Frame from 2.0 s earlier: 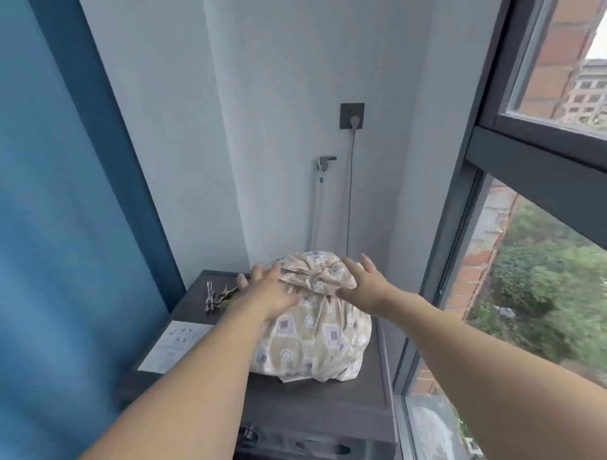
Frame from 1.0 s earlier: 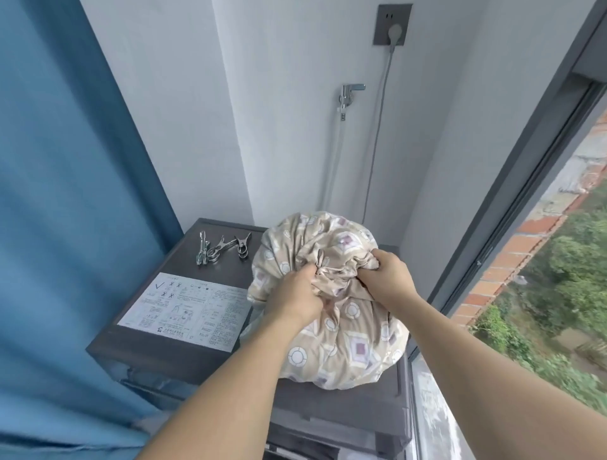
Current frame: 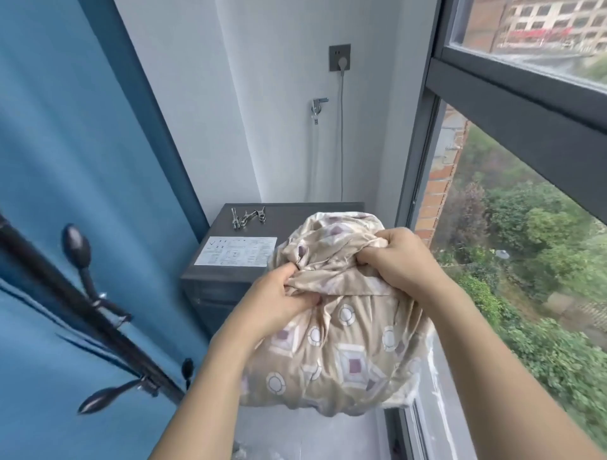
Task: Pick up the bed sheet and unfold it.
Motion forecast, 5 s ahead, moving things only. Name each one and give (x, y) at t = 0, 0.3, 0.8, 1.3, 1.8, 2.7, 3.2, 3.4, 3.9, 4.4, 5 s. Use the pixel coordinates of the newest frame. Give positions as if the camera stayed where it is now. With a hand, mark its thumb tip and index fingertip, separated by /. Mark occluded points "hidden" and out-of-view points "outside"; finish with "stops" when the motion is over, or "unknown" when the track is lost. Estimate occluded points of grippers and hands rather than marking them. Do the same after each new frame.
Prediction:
beige patterned bed sheet: (332, 322) (347, 332) (364, 290) (345, 438) hidden hidden hidden hidden hidden hidden hidden
left hand: (328, 294)/(318, 283) (300, 258)/(286, 271) (323, 137)/(298, 145) (251, 265)/(275, 285) unknown
right hand: (360, 255)/(368, 261) (376, 223)/(395, 239) (379, 1)/(370, 33) (267, 152)/(288, 172) unknown

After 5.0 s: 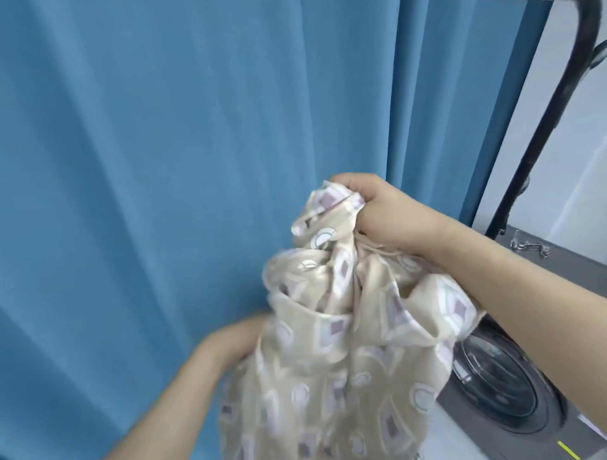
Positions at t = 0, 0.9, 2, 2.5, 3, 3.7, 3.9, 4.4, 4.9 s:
beige patterned bed sheet: (346, 341) (362, 321) (373, 222) (336, 285) (349, 244) (364, 264) (359, 263) (341, 309) (352, 334)
left hand: (306, 331)/(304, 328) (327, 311)/(325, 275) (298, 182)/(309, 189) (336, 84)/(312, 100) (269, 105)/(283, 103) (268, 141)/(282, 145) (272, 99)/(267, 101) (264, 242)/(277, 234) (353, 280)/(350, 286)
right hand: (334, 218)/(328, 219) (401, 155)/(403, 136) (414, 60)/(404, 54) (334, 217)/(324, 201) (392, 151)/(385, 138) (423, 134)/(394, 139) unknown

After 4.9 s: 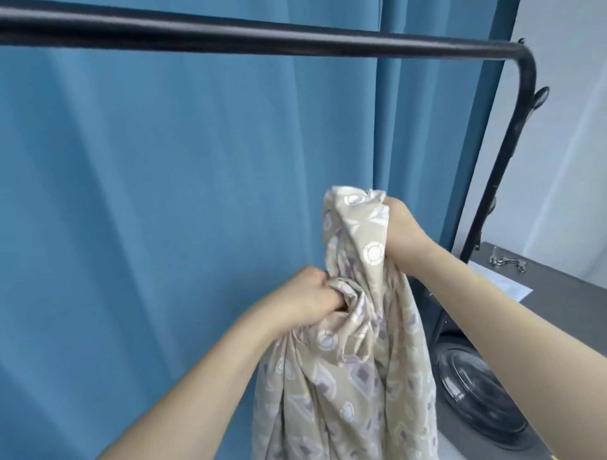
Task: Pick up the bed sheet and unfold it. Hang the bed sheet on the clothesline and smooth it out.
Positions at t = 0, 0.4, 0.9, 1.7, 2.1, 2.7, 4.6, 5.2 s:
beige patterned bed sheet: (351, 351) (333, 336) (322, 347) (322, 349) (270, 339) (288, 367) (389, 299) (462, 237)
left hand: (349, 299)/(346, 305) (307, 245)/(305, 256) (272, 226)/(269, 221) (303, 417)/(302, 401) (250, 211)/(249, 203) (210, 227)/(209, 236) (350, 301)/(368, 300) (403, 106)/(408, 19)
right hand: (349, 217)/(358, 219) (379, 187)/(333, 212) (306, 274)/(304, 267) (334, 196)/(337, 200) (318, 189)/(330, 193) (287, 284)/(284, 274) (409, 157)/(412, 167) (504, 92)/(535, 101)

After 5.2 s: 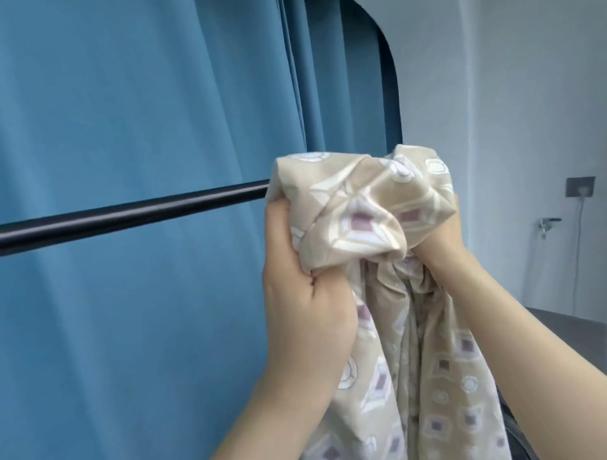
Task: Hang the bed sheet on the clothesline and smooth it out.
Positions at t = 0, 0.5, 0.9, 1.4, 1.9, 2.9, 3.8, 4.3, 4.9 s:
beige patterned bed sheet: (394, 313) (372, 217) (319, 207) (323, 256) (328, 242) (357, 247) (351, 228) (360, 238) (304, 269)
left hand: (327, 239)/(317, 194) outside outside (287, 169)/(276, 170) (263, 128)/(270, 134) (344, 170)/(341, 177) (297, 136)/(288, 138) (344, 169)/(334, 187) (230, 179)/(219, 195)
right hand: (394, 201)/(414, 206) (365, 50)/(372, 45) (282, 18)/outside (288, 150)/(286, 137) (361, 159)/(339, 161) (407, 186)/(391, 195) (358, 148)/(367, 150) (401, 160)/(393, 167) (262, 182)/(260, 200)

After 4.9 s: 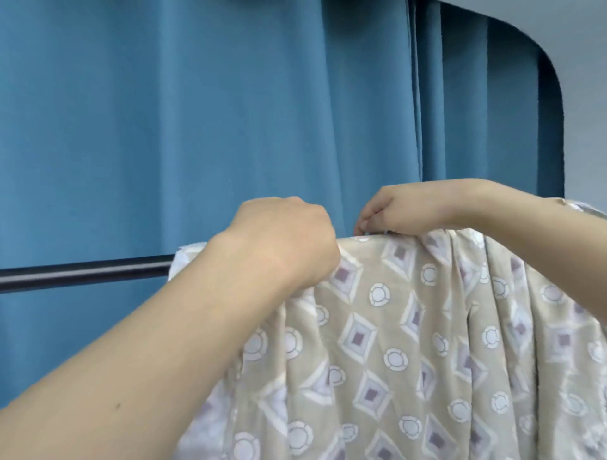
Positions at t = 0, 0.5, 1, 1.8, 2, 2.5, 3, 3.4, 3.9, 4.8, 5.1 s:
beige patterned bed sheet: (398, 351) (326, 449) (157, 427) outside hidden hidden outside outside hidden outside hidden
left hand: (325, 225)/(309, 244) (235, 410)/(203, 384) outside outside unknown
right hand: (362, 228)/(356, 248) (281, 284)/(270, 276) (199, 197)/(212, 211) outside outside outside outside outside unknown

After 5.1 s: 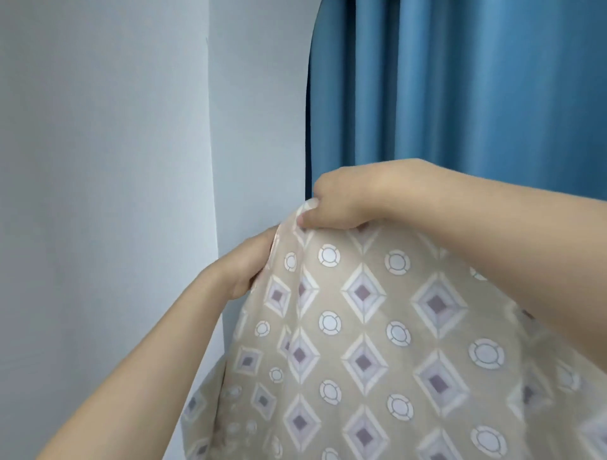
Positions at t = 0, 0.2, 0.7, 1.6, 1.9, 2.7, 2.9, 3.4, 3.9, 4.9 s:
beige patterned bed sheet: (379, 351) (400, 360) (403, 313) outside outside outside outside hidden hidden hidden
left hand: (296, 225)/(311, 245) (278, 272)/(284, 286) (251, 163)/(256, 180) outside/(596, 212) outside outside unknown
right hand: (298, 217)/(332, 223) (305, 208)/(330, 189) (407, 128)/(410, 139) outside outside unknown

